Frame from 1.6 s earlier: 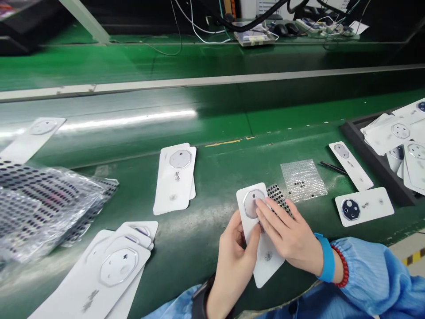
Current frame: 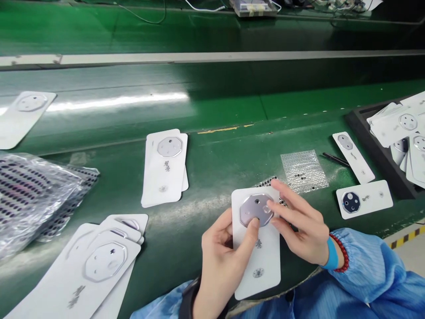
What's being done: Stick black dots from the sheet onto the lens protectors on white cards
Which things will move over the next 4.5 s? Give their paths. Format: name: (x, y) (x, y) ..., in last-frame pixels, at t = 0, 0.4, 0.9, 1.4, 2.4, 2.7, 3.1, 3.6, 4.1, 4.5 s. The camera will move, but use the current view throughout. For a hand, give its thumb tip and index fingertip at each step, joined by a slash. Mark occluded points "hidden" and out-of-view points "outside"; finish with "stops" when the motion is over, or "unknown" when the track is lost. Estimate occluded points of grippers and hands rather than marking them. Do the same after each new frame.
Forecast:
white card with lens protector: (256, 241) (261, 236) (261, 238) (262, 238) (265, 233) (265, 233) (267, 239) (267, 234) (267, 231) (260, 227)
left hand: (260, 219)/(257, 210) (264, 222)/(261, 216) (261, 227)/(256, 243) (263, 226)/(258, 242) (253, 223)/(261, 238) (255, 223)/(258, 244) (255, 228)/(262, 246) (254, 232)/(265, 246) (254, 232)/(260, 252) (249, 227)/(260, 238)
right hand: (276, 218)/(266, 203) (274, 215)/(272, 194) (274, 217)/(270, 201) (274, 213)/(268, 199) (267, 218)/(268, 191) (267, 219)/(270, 193) (265, 227)/(271, 196) (269, 224)/(273, 200) (270, 223)/(282, 204) (272, 222)/(278, 241)

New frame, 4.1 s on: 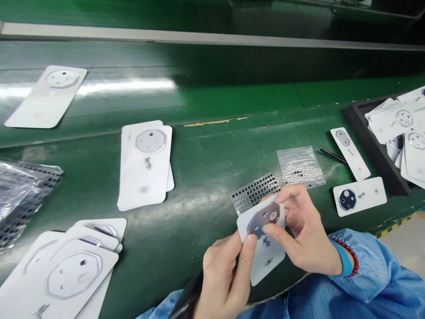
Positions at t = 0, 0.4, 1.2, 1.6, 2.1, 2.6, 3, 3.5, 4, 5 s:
white card with lens protector: (263, 239) (255, 233) (251, 237) (251, 241) (250, 253) (250, 249) (191, 212) (246, 254) (246, 254) (204, 226)
clear sheet of black dots: (256, 193) (256, 193) (256, 193) (256, 193) (256, 193) (256, 193) (261, 205) (260, 213) (272, 242) (268, 230)
left hand: (249, 237)/(255, 259) (243, 232)/(254, 242) (247, 217)/(247, 239) (247, 217)/(249, 237) (246, 219)/(252, 230) (251, 233)/(248, 256) (179, 193)/(188, 185) (243, 216)/(248, 217) (249, 221)/(256, 215) (206, 200)/(194, 179)
right hand: (266, 227)/(279, 207) (268, 226)/(275, 247) (267, 215)/(262, 233) (269, 216)/(260, 233) (268, 212)/(271, 208) (267, 221)/(259, 196) (262, 209)/(254, 202) (258, 220)/(248, 215) (255, 218)/(240, 221) (258, 199)/(254, 208)

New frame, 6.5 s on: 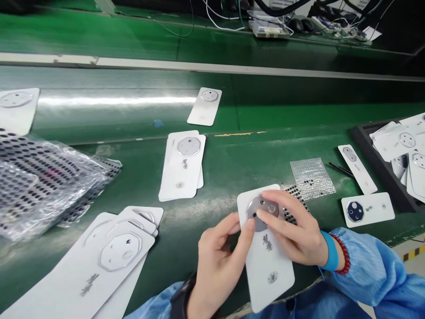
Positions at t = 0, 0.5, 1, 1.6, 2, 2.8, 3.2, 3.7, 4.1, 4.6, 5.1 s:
white card with lens protector: (266, 246) (261, 243) (263, 247) (269, 240) (267, 227) (258, 229) (261, 232) (261, 231) (262, 228) (263, 232) (259, 219)
left hand: (253, 222)/(257, 231) (250, 222)/(250, 241) (249, 231)/(245, 259) (256, 227)/(258, 243) (257, 224)/(261, 237) (251, 209)/(252, 223) (253, 205)/(254, 215) (252, 204)/(253, 214) (252, 202)/(253, 208) (255, 200)/(255, 203) (253, 187)/(252, 192)
right hand: (277, 225)/(257, 215) (271, 227)/(270, 190) (272, 233)/(271, 193) (269, 224)/(268, 188) (271, 220)/(276, 192) (266, 215)/(260, 219) (264, 210)/(261, 220) (264, 210)/(260, 220) (262, 208)/(258, 217) (262, 204)/(260, 215) (260, 199)/(257, 206)

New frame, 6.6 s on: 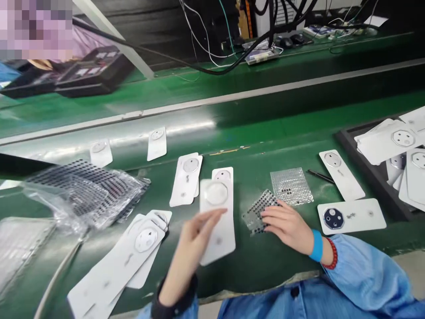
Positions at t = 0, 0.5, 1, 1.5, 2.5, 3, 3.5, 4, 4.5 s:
white card with lens protector: (217, 222) (250, 248) (250, 248) (250, 248) (232, 265) (236, 272) (227, 251) (235, 242) (237, 243)
clear sheet of black dots: (260, 213) (256, 226) (260, 221) (257, 215) (256, 210) (256, 210) (256, 210) (263, 215) (254, 229)
left hand: (221, 210)/(227, 209) (249, 231)/(253, 245) (251, 228)/(254, 252) (248, 221)/(248, 243) (234, 255)/(233, 234) (236, 253)/(231, 232) (228, 231)/(227, 225) (234, 221)/(241, 221) (244, 220)/(248, 219)
right hand: (265, 230)/(260, 226) (261, 240)/(254, 241) (253, 240)/(248, 242) (259, 234)/(254, 233) (248, 249)/(233, 247) (254, 261)/(239, 241) (254, 240)/(237, 224) (267, 230)/(257, 223) (251, 250)/(247, 237)

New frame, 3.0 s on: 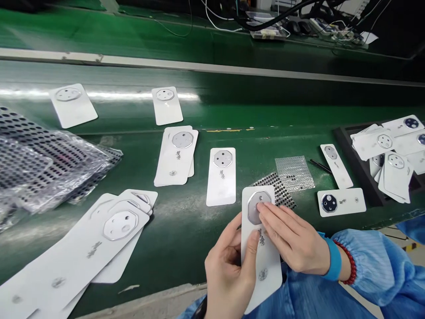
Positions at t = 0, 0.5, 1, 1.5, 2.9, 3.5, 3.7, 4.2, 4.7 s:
white card with lens protector: (262, 247) (245, 229) (250, 221) (252, 222) (265, 230) (270, 223) (271, 223) (273, 227) (275, 225)
clear sheet of black dots: (276, 191) (276, 191) (275, 197) (270, 209) (273, 178) stops
left hand: (258, 230)/(245, 212) (245, 210)/(237, 205) (247, 201)/(250, 203) (256, 201)/(258, 200) (254, 214)/(250, 201) (262, 220)/(262, 199) (264, 223)/(266, 200) (266, 228)/(269, 206) (268, 231)/(272, 205)
right hand: (277, 237)/(258, 219) (272, 218)/(263, 201) (277, 211)/(270, 204) (269, 228)/(263, 216) (269, 203)/(259, 205) (268, 206)/(265, 205) (266, 211)/(284, 200) (270, 218)/(291, 205) (271, 219)/(295, 204)

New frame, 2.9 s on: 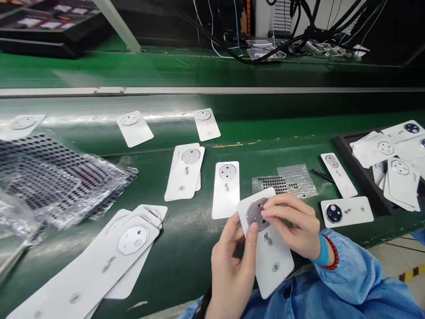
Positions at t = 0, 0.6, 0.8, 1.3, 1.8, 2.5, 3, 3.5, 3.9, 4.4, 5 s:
white card with lens protector: (266, 242) (271, 235) (272, 235) (274, 239) (276, 237) (272, 243) (306, 210) (417, 185) (409, 179) stops
white card with lens protector: (207, 124) (207, 124) (207, 124) (207, 124) (207, 124) (207, 124) (207, 124) (207, 124) (248, 108) (244, 113) (236, 124)
clear sheet of black dots: (269, 187) (269, 187) (269, 187) (269, 187) (269, 187) (269, 187) (269, 187) (269, 187) (273, 195) (270, 194) (277, 192)
left hand: (256, 226)/(253, 213) (264, 232)/(264, 210) (266, 234)/(267, 212) (268, 239)/(271, 217) (271, 242)/(273, 216) (256, 229)/(253, 224) (297, 185)/(287, 186) (251, 128)/(244, 124) (260, 120)/(254, 118) unknown
right hand: (270, 214)/(260, 217) (270, 217)/(267, 217) (268, 223)/(284, 212) (271, 229)/(291, 216) (272, 231)/(294, 215) (273, 224)/(283, 213) (320, 226)/(308, 204) (411, 176)/(417, 180) (272, 205)/(267, 188) (266, 205)/(264, 186) (272, 205)/(266, 194)

